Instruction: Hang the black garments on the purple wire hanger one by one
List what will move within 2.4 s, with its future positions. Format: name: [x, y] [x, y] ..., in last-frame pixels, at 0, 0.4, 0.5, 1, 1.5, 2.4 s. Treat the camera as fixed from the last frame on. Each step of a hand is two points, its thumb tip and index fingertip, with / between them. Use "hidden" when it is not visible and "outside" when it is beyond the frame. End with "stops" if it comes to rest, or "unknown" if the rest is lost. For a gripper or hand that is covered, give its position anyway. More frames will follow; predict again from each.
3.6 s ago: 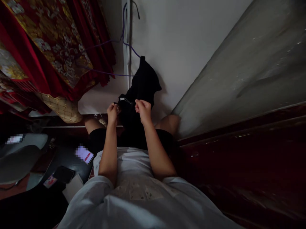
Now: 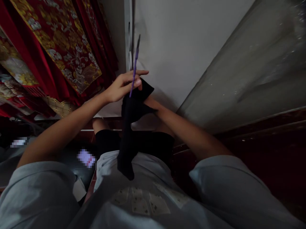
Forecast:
black garment: [131, 118] [140, 89] [140, 86] [136, 98] [137, 93] [137, 92]
purple wire hanger: [134, 76] [152, 39] [145, 35] [135, 51] stops
left hand: [142, 81]/[138, 87] [88, 48]/[85, 37] [99, 61]/[100, 50] [132, 106]/[131, 103] [134, 114]/[125, 104] [132, 116]/[134, 113]

